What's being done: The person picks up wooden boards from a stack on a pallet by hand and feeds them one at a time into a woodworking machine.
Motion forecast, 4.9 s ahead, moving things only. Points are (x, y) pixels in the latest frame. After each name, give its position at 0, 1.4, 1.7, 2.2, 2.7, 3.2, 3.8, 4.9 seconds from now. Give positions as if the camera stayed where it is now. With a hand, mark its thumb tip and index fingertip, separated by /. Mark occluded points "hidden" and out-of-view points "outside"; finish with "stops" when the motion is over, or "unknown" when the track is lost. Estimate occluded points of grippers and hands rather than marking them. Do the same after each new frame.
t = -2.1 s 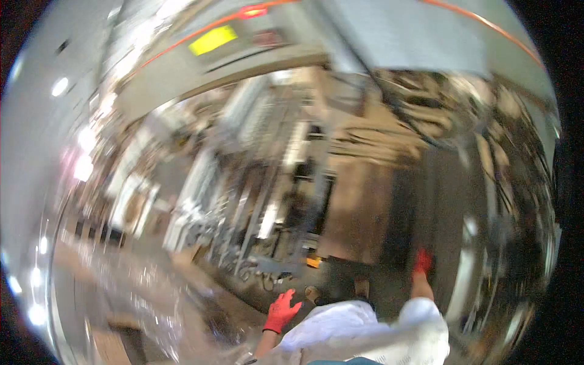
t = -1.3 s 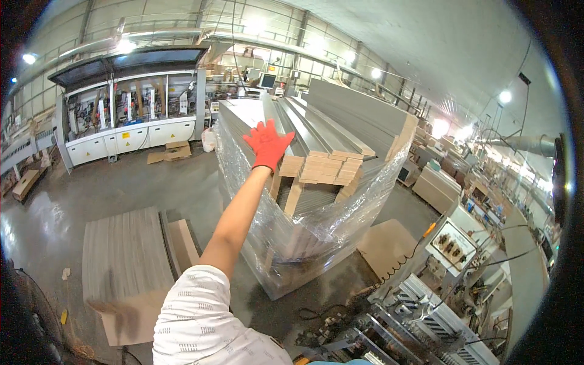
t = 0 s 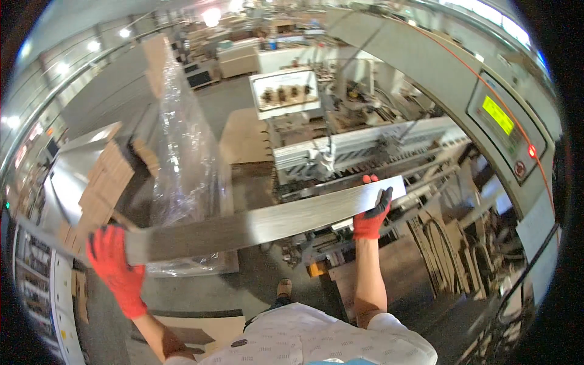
long grey wooden board: (260, 226) (318, 186) (313, 185) (322, 188) (323, 190) (313, 186) (311, 182) (409, 320)
left hand: (143, 257)/(122, 232) (241, 216)/(233, 202) (238, 216)/(227, 203) (245, 216)/(236, 202) (250, 214)/(242, 201) (253, 207)/(245, 197) (247, 207)/(242, 195) (351, 338)/(365, 323)
right hand: (389, 190)/(375, 178) (344, 193)/(349, 186) (338, 198)/(342, 190) (343, 209)/(343, 208) (341, 209)/(342, 207) (342, 205)/(341, 203) (294, 233)/(297, 228) (394, 315)/(403, 325)

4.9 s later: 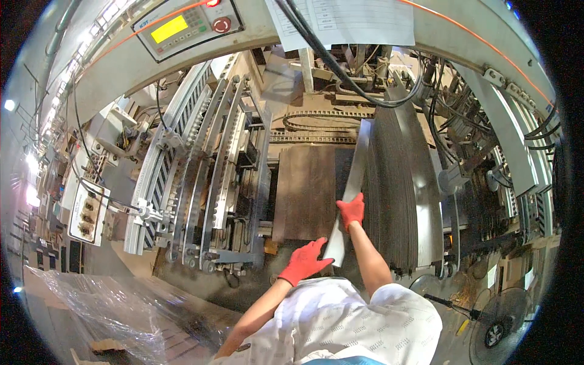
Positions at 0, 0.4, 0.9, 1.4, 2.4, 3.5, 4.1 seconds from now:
long grey wooden board: (352, 190) (390, 197) hidden hidden hidden hidden hidden
long grey wooden board: hidden hidden hidden hidden outside (182, 225) (181, 224)
left hand: (331, 261)/(324, 240) (289, 282)/(280, 269) (206, 314)/(189, 317) unknown
right hand: (338, 203)/(356, 195) (383, 230)/(389, 215) (325, 232)/(326, 225) (270, 242)/(261, 235) outside/(154, 358) (186, 213)/(191, 202) (194, 207)/(193, 197)

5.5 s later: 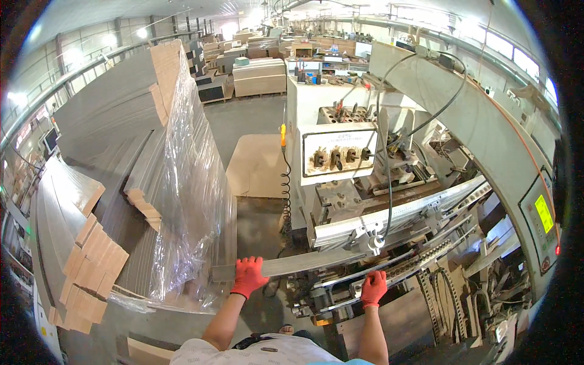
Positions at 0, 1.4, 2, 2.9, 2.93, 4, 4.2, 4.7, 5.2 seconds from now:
long grey wooden board: (336, 256) (356, 250) (401, 332) outside outside hidden hidden hidden hidden
long grey wooden board: hidden hidden hidden hidden hidden (31, 279) hidden (105, 349) (219, 341)
left hand: (267, 275)/(260, 264) (264, 278)/(258, 268) (321, 359)/(323, 339) (289, 358)/(293, 347) (288, 357)/(292, 345) (53, 284)/(39, 288) (99, 344)/(69, 355) (104, 324)/(105, 355) (187, 348)/(178, 356)
right hand: (369, 278)/(370, 276) (323, 305)/(323, 300) (400, 325)/(397, 328) outside outside (317, 334)/(320, 323) (314, 334)/(317, 322) (268, 355)/(262, 330) (411, 299)/(404, 283)

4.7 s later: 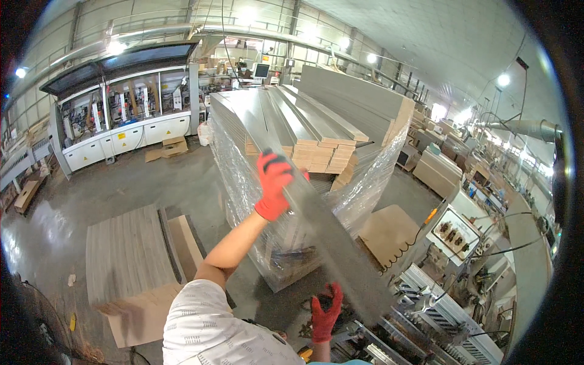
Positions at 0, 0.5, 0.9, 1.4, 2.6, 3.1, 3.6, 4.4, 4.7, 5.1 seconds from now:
long grey wooden board: (287, 178) (330, 251) (373, 328) (393, 316) (392, 314) (390, 311) (391, 309) (396, 315) (396, 317) (354, 364)
left hand: (306, 174)/(291, 178) (325, 230)/(327, 222) (324, 283)/(336, 264) (337, 269)/(344, 254) (339, 273)/(346, 257) (343, 277)/(350, 262) (352, 285)/(359, 268) (353, 281)/(361, 269) (343, 289)/(352, 278) (323, 330)/(338, 323)
right hand: (312, 301)/(329, 287) (407, 364)/(414, 352) (406, 361)/(401, 361) (398, 324)/(402, 330) (388, 345)/(393, 340) (389, 345)/(393, 341) (385, 344)/(395, 342) outside (324, 360)/(332, 359) (349, 343)/(347, 347)

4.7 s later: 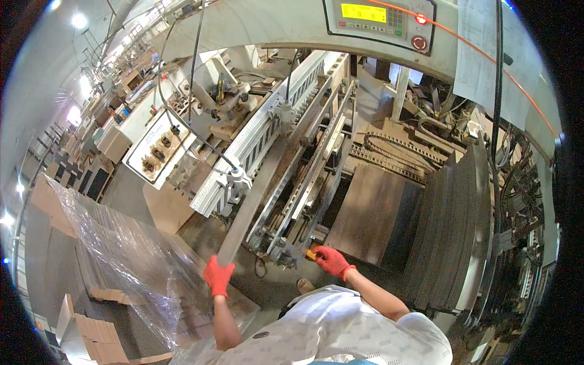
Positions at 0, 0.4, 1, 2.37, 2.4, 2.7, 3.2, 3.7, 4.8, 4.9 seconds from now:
long grey wooden board: (254, 196) (316, 233) (431, 229) hidden hidden hidden hidden hidden hidden hidden
long grey wooden board: hidden hidden hidden hidden hidden hidden hidden outside (250, 202) (241, 206)
left hand: (233, 266)/(218, 259) (285, 282)/(273, 272) (310, 288)/(303, 269) outside unknown
right hand: (317, 260)/(314, 252) (293, 248)/(297, 243) (425, 224)/(440, 215) (350, 244)/(346, 238) (348, 244)/(343, 237) (327, 241)/(324, 235) (289, 282)/(278, 278) (259, 327)/(236, 324) (273, 177)/(278, 171) (264, 184)/(271, 175)

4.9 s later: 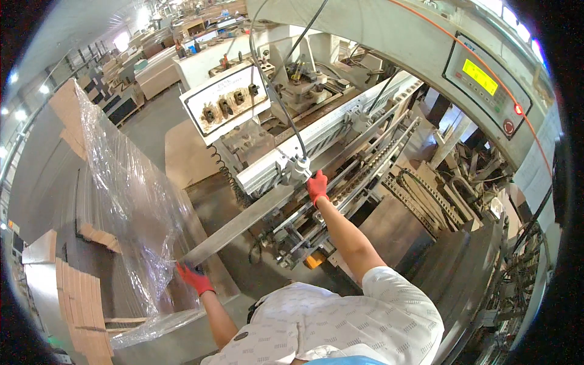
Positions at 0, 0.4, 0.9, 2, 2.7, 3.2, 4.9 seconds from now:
long grey wooden board: (281, 193) (288, 190) (293, 189) (295, 188) (285, 192) (294, 188) hidden
left hand: (184, 265)/(178, 260) (190, 262)/(183, 258) (193, 259)/(185, 254) (219, 248)/(213, 232) (225, 243)/(215, 227) (239, 238)/(231, 220) (308, 284)/(302, 264)
right hand: (306, 179)/(316, 173) (318, 181)/(325, 171) (325, 178)/(330, 168) (326, 202)/(325, 199) (376, 200)/(378, 192) (316, 254)/(313, 250) (419, 285)/(423, 288)

